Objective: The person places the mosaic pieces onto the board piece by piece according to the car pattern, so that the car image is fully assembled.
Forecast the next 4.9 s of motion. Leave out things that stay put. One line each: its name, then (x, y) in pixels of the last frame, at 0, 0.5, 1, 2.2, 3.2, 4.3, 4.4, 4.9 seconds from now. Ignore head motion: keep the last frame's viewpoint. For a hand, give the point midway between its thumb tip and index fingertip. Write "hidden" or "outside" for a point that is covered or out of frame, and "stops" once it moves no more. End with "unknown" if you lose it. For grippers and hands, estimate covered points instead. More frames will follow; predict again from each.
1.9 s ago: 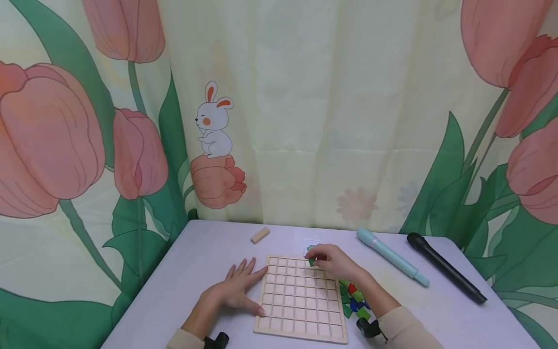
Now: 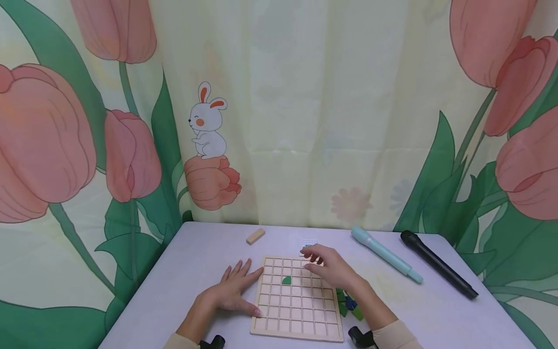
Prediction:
light green square tile: (339, 279) (339, 279) (339, 279) (324, 257) (295, 279) stops
right hand: (305, 262) (334, 266) (339, 279) (327, 259) (297, 283) (298, 284) (299, 282) (317, 268)

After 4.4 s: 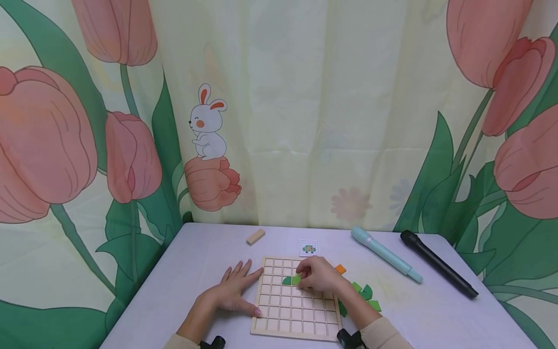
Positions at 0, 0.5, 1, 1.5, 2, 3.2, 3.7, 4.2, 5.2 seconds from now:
dark green quarter-circle tile: (339, 289) (339, 289) (339, 289) (339, 289) (339, 288) (331, 267) (322, 264) (309, 274) (305, 282)
right hand: (299, 282) (316, 268) (334, 269) (342, 289) (341, 291) (332, 267) (324, 263) (311, 275) (307, 284)

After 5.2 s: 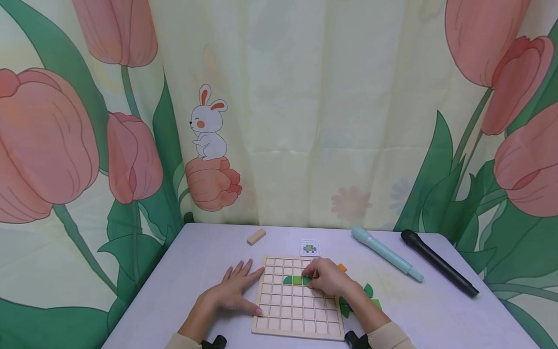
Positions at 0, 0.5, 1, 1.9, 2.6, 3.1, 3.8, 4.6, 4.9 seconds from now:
dark green quarter-circle tile: (369, 290) (369, 290) (369, 290) (369, 290) (367, 291) (367, 286) (346, 261) (290, 276) (282, 280)
right hand: (307, 283) (308, 281) (326, 268) (358, 279) (371, 290) (371, 287) (347, 263) (294, 277) (286, 282)

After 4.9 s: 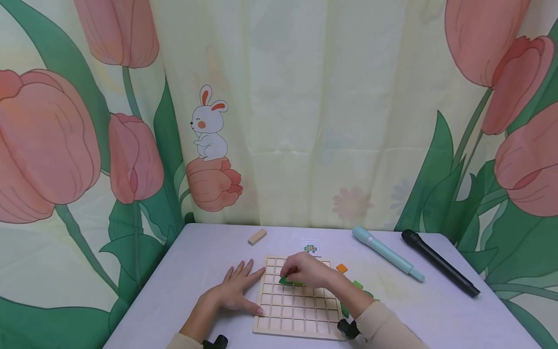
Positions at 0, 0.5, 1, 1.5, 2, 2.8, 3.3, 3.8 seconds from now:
dark green quarter-circle tile: (283, 280) (280, 289) stops
right hand: (287, 282) (282, 288) (279, 290) (280, 291) (298, 273) (333, 268) (348, 279) (357, 286)

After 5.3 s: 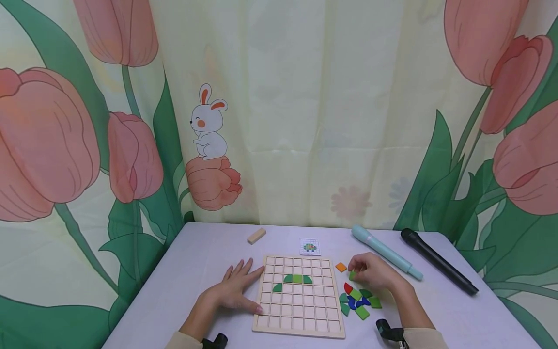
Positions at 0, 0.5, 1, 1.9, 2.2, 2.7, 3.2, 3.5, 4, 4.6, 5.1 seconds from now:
light green square tile: (352, 274) (338, 260) (316, 265) (292, 284) (288, 287) stops
right hand: (354, 276) (340, 261) (319, 268) (294, 289) (290, 292) (288, 292) (289, 292) (292, 284) (311, 265) (335, 262) (343, 269)

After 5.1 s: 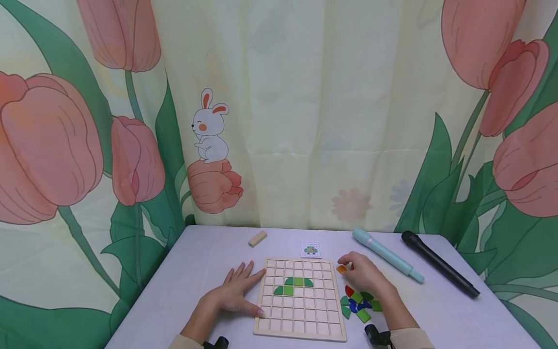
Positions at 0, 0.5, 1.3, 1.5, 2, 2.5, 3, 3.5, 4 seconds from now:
orange square tile: (342, 269) (342, 270) (342, 270) (338, 267) (325, 268) (314, 273) (303, 284) (299, 290) (299, 291)
right hand: (344, 272) (344, 274) (342, 274) (338, 269) (327, 269) (315, 275) (305, 286) (301, 293) (299, 294)

